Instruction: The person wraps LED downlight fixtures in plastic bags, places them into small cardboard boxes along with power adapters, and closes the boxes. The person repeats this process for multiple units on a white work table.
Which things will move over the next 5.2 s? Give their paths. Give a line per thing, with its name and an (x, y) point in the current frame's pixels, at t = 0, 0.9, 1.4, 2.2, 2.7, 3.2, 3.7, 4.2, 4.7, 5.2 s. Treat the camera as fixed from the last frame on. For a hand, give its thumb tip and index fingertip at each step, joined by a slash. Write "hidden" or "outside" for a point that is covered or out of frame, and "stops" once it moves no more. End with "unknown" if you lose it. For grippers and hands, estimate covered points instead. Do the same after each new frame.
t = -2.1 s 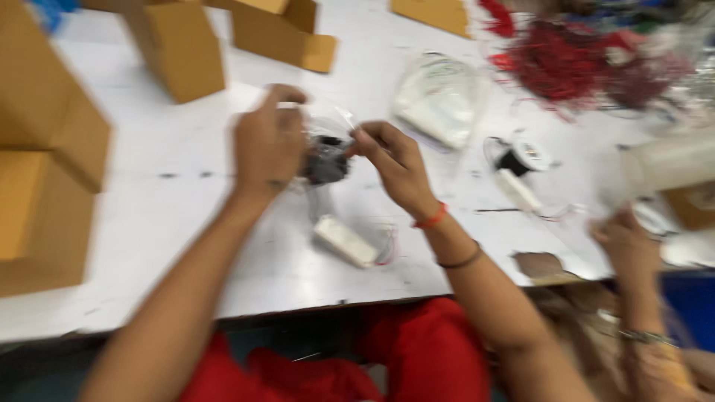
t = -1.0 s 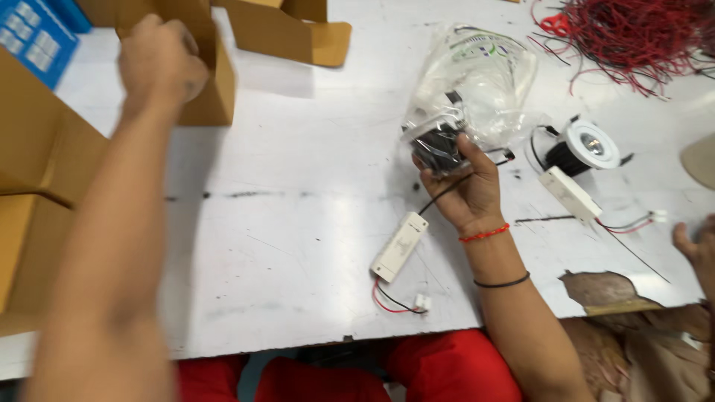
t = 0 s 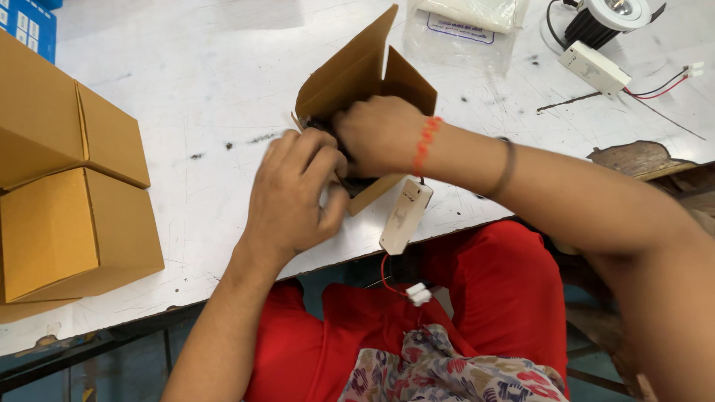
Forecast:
LED downlight wrapped in clear plastic: (341, 151) (359, 163) stops
white power adapter with wires: (406, 216) (468, 137) (495, 72) (375, 68) (362, 87) (338, 107) (315, 133) (333, 127) (362, 118) (362, 118)
small brown cardboard box: (363, 128) (377, 122) (374, 124) (350, 112) (353, 130) (346, 142) (338, 148) (344, 142) (349, 141) (353, 145)
left hand: (334, 188)/(338, 169) (336, 136)/(328, 93) (328, 129)/(321, 115) (372, 132)/(362, 93) (353, 145)/(360, 139) (334, 159)/(336, 160) (315, 172)/(318, 174) (318, 164)/(304, 158) (277, 113)/(252, 97) (337, 130)/(324, 121)
right hand: (344, 170)/(355, 140) (479, 163)/(486, 118) (497, 121)/(480, 65) (380, 109)/(379, 38) (373, 103)/(361, 68) (362, 114)/(345, 91) (343, 134)/(325, 130) (338, 152)/(330, 148) (389, 101)/(382, 50) (389, 108)/(379, 63)

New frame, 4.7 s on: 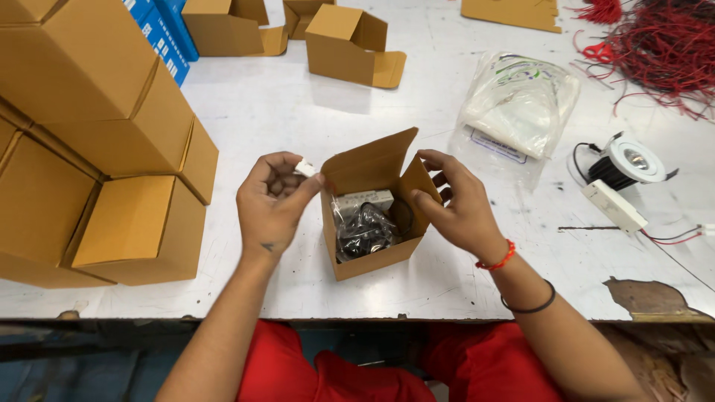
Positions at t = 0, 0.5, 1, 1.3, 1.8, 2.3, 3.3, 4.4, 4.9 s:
small brown cardboard box: (374, 218) (377, 222) (379, 221) (384, 220) (379, 220) (374, 224) (378, 224) (386, 243) (386, 243)
left hand: (320, 179)/(304, 162) (367, 207)/(358, 197) (381, 175)/(378, 161) (396, 209)/(395, 206) (353, 227)/(353, 220) (334, 270)/(334, 273) (353, 239)/(350, 233) (362, 286)/(355, 219) (375, 288)/(376, 214)
right hand: (417, 193)/(421, 153) (415, 199)/(416, 162) (420, 201)/(420, 161) (427, 200)/(427, 160) (420, 205)/(421, 165) (417, 212)/(419, 168) (442, 205)/(426, 177) (431, 282)/(403, 227) (403, 285)/(386, 232)

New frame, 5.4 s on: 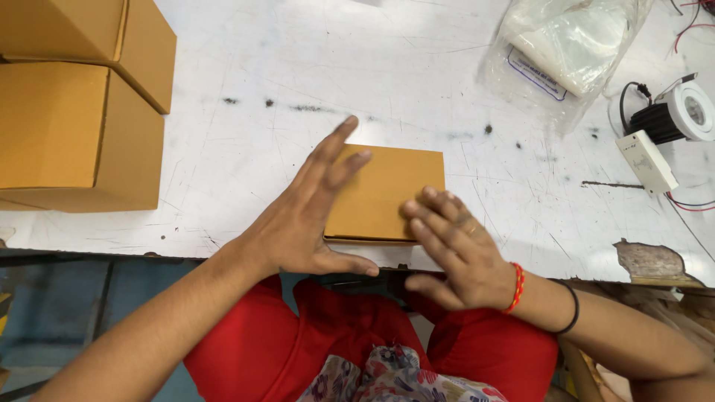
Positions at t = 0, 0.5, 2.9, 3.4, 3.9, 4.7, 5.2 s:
small brown cardboard box: (385, 194) (391, 198) (40, 96) stops
left hand: (375, 280)/(372, 153) (384, 259)/(385, 181) (386, 232)/(405, 191) (369, 238)/(386, 194) (344, 248)/(359, 203) (353, 246)/(365, 205) (525, 135)/(551, 71)
right hand: (402, 280)/(409, 221) (650, 253)/(557, 86) unknown

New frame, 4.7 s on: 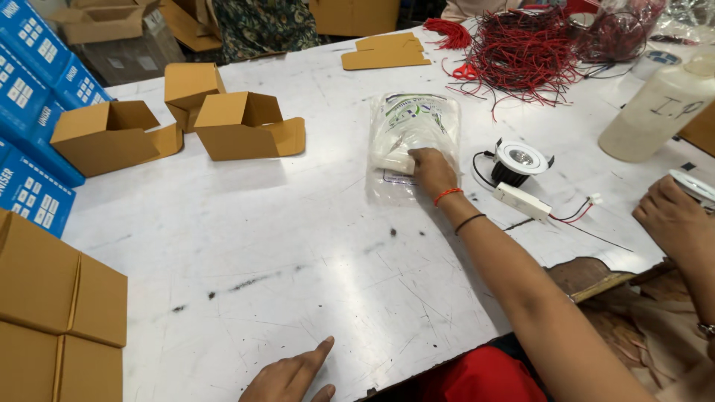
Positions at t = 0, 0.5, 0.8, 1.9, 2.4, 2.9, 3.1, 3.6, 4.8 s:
clear plastic bag: hidden hidden hidden (322, 239) (318, 261) (283, 306) (264, 299) (295, 341) (285, 356)
white LED downlight with black heatsink: (695, 188) (695, 188) (695, 188) (695, 188) (695, 188) (695, 188) (695, 188) (695, 188) (456, 211)
left hand: (335, 384)/(333, 336) (434, 215)/(422, 167) (443, 200)/(422, 165) (290, 286)/(294, 288) (305, 289)/(301, 295) (302, 303)/(289, 322) (317, 322)/(302, 332) (311, 329)/(289, 348) (283, 349)/(275, 330)
right hand: (417, 161)/(411, 153) (425, 147)/(424, 142) (429, 157)/(429, 151) (384, 219)/(379, 229) (365, 238)/(362, 236) (306, 334)/(295, 291) (320, 341)/(300, 333) (331, 348)/(327, 341) (443, 207)/(468, 175)

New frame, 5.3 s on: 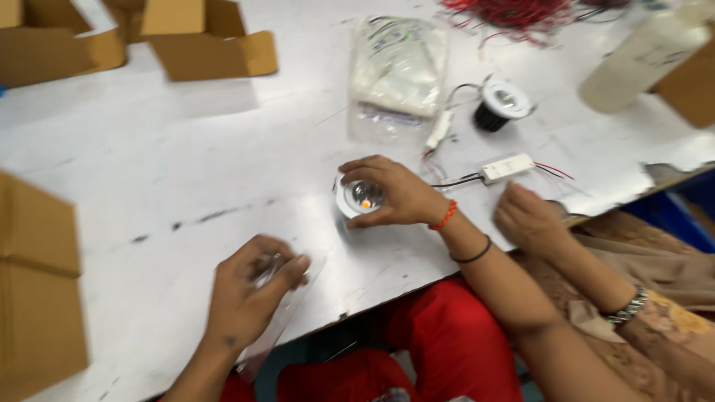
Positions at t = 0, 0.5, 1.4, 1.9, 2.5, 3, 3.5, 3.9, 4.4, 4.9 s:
clear plastic bag: (279, 307) (306, 345) (348, 234) (344, 211) (356, 174) (337, 151) (328, 161) (327, 169) (347, 197) (350, 199)
white LED downlight with black heatsink: (362, 198) (351, 193) (351, 193) (351, 193) (353, 199) (340, 181) (328, 171) (327, 180) (348, 206) (353, 209)
left hand: (301, 262)/(293, 266) (279, 254)/(290, 258) (317, 154)/(320, 161) (316, 171)/(327, 175) (332, 230)/(321, 175) (338, 180)/(302, 169) (295, 161)/(292, 149) (286, 155)/(304, 156) (359, 205)/(340, 192) (351, 183)/(339, 190)
right hand: (356, 224)/(350, 182) (351, 329)/(340, 309) (390, 178)/(386, 183) (374, 179)/(375, 185) (396, 225)/(395, 182) (349, 175)/(351, 188) (354, 141)/(362, 158) (349, 139)/(362, 156) (358, 152)/(358, 173) (346, 237)/(344, 146)

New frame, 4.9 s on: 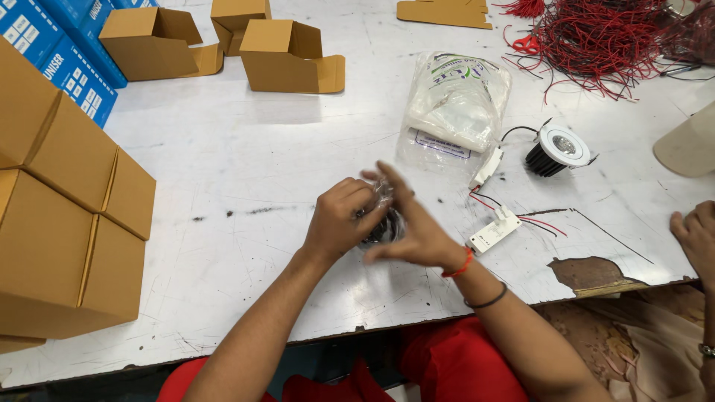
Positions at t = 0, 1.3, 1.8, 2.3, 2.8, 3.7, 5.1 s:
small brown cardboard box: (286, 58) (299, 58) (300, 175) (278, 201) (336, 180) (350, 210) (339, 205)
clear plastic bag: (380, 218) (385, 191) (433, 225) (467, 291) (346, 198) (344, 222) hidden
white LED downlight with black heatsink: (380, 227) (393, 187) (438, 225) (472, 284) (344, 200) (339, 233) hidden
white power adapter with wires: (495, 231) (495, 231) (495, 231) (495, 231) (495, 231) (471, 300) hidden
left hand: (384, 203)/(371, 207) (319, 75)/(312, 76) (344, 187)/(312, 156) (246, 181)/(223, 142) (310, 200)/(282, 160) (307, 226)/(317, 207) (340, 247)/(350, 235)
right hand: (368, 253)/(383, 166) (379, 205)/(386, 166) (426, 244)/(446, 206) (526, 286)/(485, 221) (347, 222)/(366, 168) (487, 325)/(453, 284) (336, 204)/(336, 199)

